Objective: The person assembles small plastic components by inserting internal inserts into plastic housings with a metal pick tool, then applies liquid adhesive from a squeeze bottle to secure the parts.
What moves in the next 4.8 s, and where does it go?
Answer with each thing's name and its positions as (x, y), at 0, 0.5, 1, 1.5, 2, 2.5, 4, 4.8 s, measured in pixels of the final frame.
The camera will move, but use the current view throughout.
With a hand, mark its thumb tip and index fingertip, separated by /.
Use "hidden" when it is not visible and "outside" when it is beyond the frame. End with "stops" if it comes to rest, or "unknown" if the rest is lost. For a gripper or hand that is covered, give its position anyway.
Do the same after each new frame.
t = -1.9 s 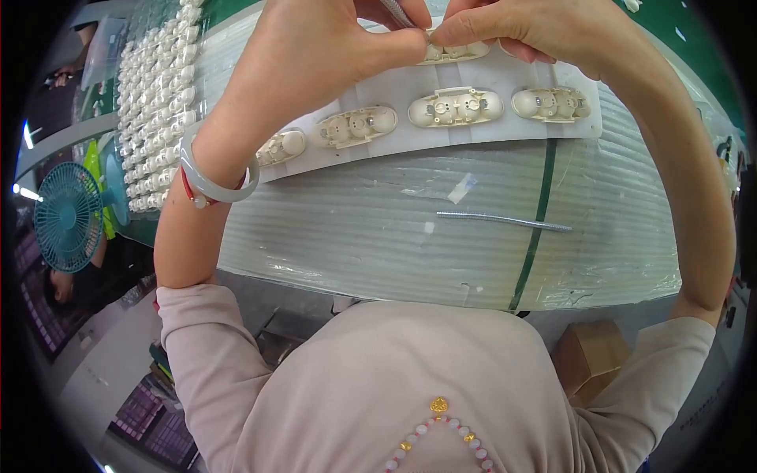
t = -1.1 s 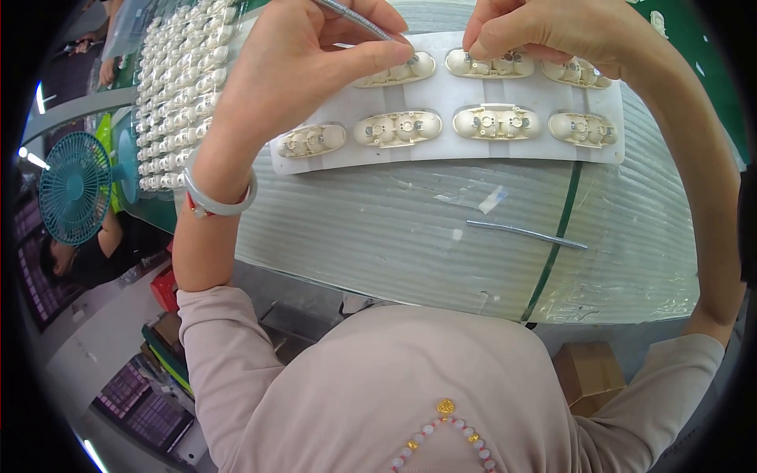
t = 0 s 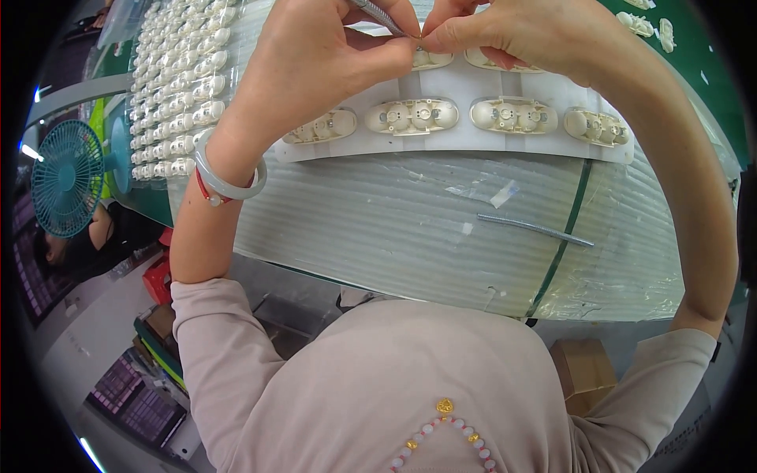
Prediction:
metal pick tool: (376, 14) (335, 14) (337, 21) (337, 22) (304, 33) (278, 43) (273, 50) (251, 62)
left hand: (410, 41)/(403, 27) (363, 17)/(350, 10) (376, 44)/(364, 40) (373, 45)/(361, 38) outside (312, 66)/(304, 51) (314, 48)/(302, 36) (289, 73)/(279, 67)
right hand: (438, 41)/(453, 52) (423, 42)/(434, 50) (416, 33)/(430, 40) (405, 39)/(432, 42) (405, 45)/(427, 48) (391, 46)/(402, 48) (330, 51)/(351, 61) (314, 60)/(334, 62)

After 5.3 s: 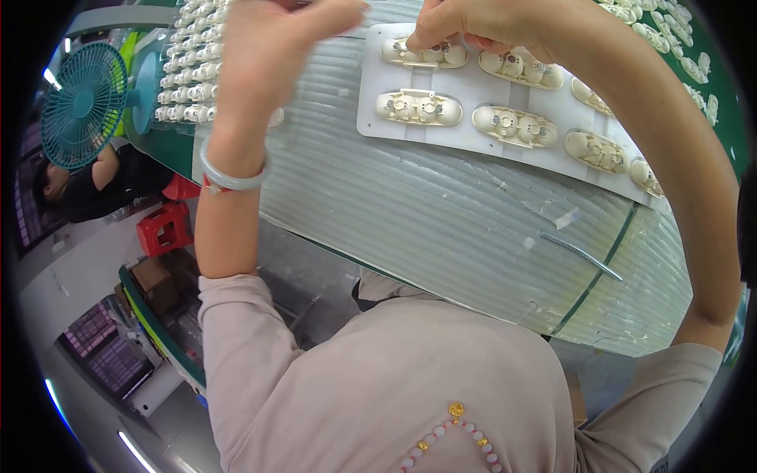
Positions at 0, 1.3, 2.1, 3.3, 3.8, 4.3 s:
metal pick tool: hidden (655, 109) (666, 153) (653, 140) (644, 135) (589, 53)
left hand: (350, 10)/(344, 5) (660, 172)/(654, 154) (669, 174)/(666, 158) (660, 163)/(654, 144) (644, 154)/(645, 141) (605, 114)/(602, 90)
right hand: (423, 40)/(437, 39) (648, 191)/(650, 165) (663, 174)/(646, 167) (657, 161)/(644, 153) (647, 161)/(646, 165) (658, 168)/(651, 149)

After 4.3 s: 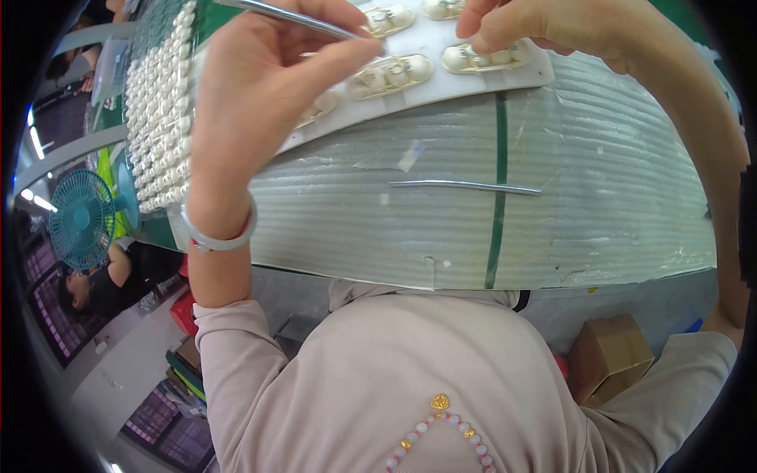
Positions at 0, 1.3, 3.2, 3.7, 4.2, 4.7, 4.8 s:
metal pick tool: (296, 19) (319, 23) (254, 56) (264, 69) (277, 71) (272, 80) (269, 90)
left hand: (359, 45)/(351, 27) (365, 58)/(361, 48) (290, 71)/(284, 54) (304, 91)/(300, 78) (314, 95)/(309, 82) (306, 100)/(306, 90) (302, 101)/(302, 91)
right hand: (475, 40)/(480, 30) (408, 56)/(432, 65) (383, 68)/(404, 69) (399, 69)/(413, 66) (319, 98)/(341, 92) (319, 96)/(338, 99) (314, 100)/(334, 103)

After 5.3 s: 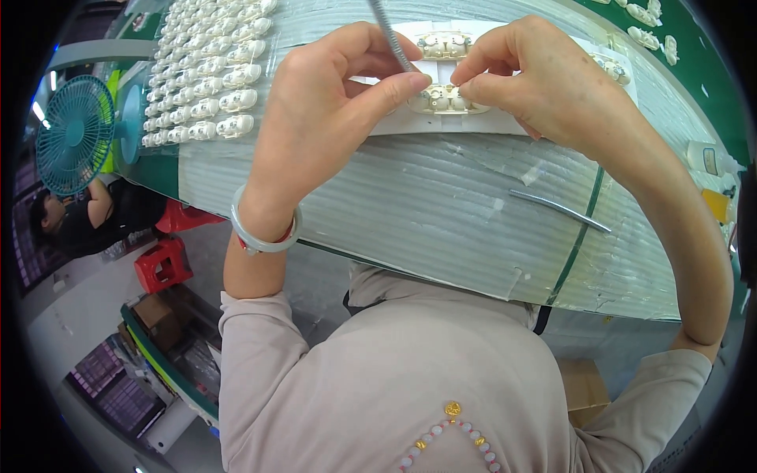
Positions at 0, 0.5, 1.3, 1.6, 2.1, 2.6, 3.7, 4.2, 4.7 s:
metal pick tool: (389, 33) (390, 34) (377, 62) (367, 64) (276, 81) (284, 76) (312, 82) (242, 80) (285, 92)
left hand: (418, 82)/(410, 58) (431, 78)/(412, 61) (418, 89)/(408, 74) (404, 79)/(393, 61) (327, 94)/(314, 72) (342, 98)/(333, 76) (358, 100)/(348, 84) (302, 82)/(291, 63) (334, 99)/(326, 91)
right hand: (470, 85)/(476, 89) (466, 82)/(479, 92) (444, 85)/(479, 96) (447, 94)/(477, 79) (459, 98)/(463, 93) (449, 95)/(459, 99) (388, 95)/(400, 105) (376, 91)/(387, 99) (372, 83)/(382, 96)

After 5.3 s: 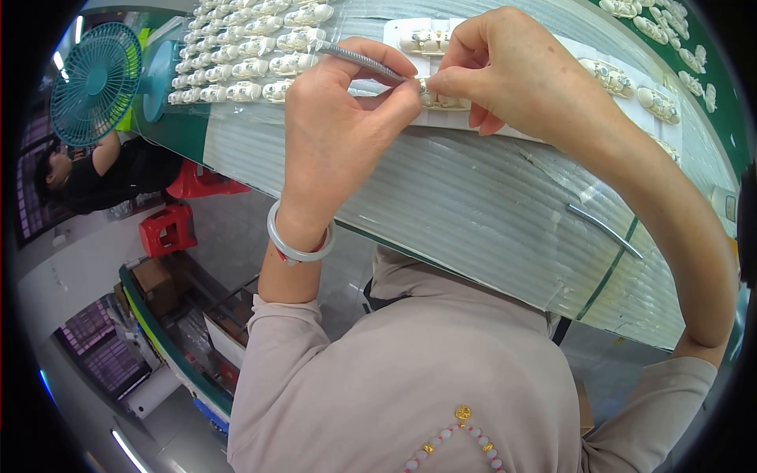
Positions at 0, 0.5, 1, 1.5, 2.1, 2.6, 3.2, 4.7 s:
metal pick tool: (364, 61) (356, 77) (494, 169) (569, 216) (534, 211) stops
white tray of plastic housings: (568, 95) (568, 95) (568, 95) (568, 95) (548, 97) (616, 112) (590, 91) (580, 93)
squeeze bottle of amber adhesive: (730, 256) (730, 256) (730, 256) (730, 256) (724, 262) (733, 223) (652, 76) (613, 67)
left hand: (410, 85)/(403, 71) (401, 87)/(395, 77) (514, 185)/(521, 174) (505, 206)/(522, 199) (415, 142)/outside (480, 138)/outside (489, 160)/outside (493, 145)/outside
right hand: (445, 79)/(463, 93) (437, 87)/(464, 102) (458, 67)/(462, 79) (687, 248)/(694, 243) (723, 255)/(729, 251) unknown

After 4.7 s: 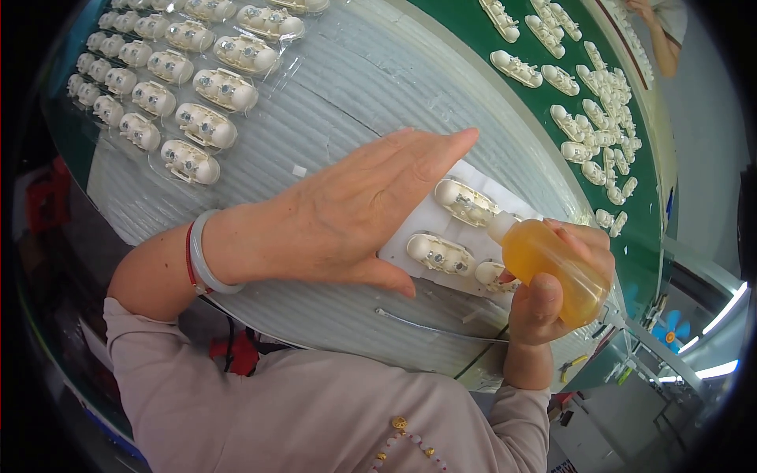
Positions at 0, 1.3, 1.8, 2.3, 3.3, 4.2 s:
white tray of plastic housings: (504, 251) (509, 254) (522, 263) stops
squeeze bottle of amber adhesive: (550, 267) (554, 270) (556, 293) (546, 303) (571, 314) (572, 313)
left hand: (406, 278)/(478, 138) (406, 287)/(474, 143) (398, 285)/(476, 145) (391, 281)/(470, 141) (389, 284)/(457, 136) (382, 286)/(448, 132)
right hand: (528, 285)/(563, 228) (534, 282)/(564, 231) (525, 309)/(568, 263) (484, 318)/(559, 281) (526, 323)/(574, 292) (511, 323)/(566, 292)

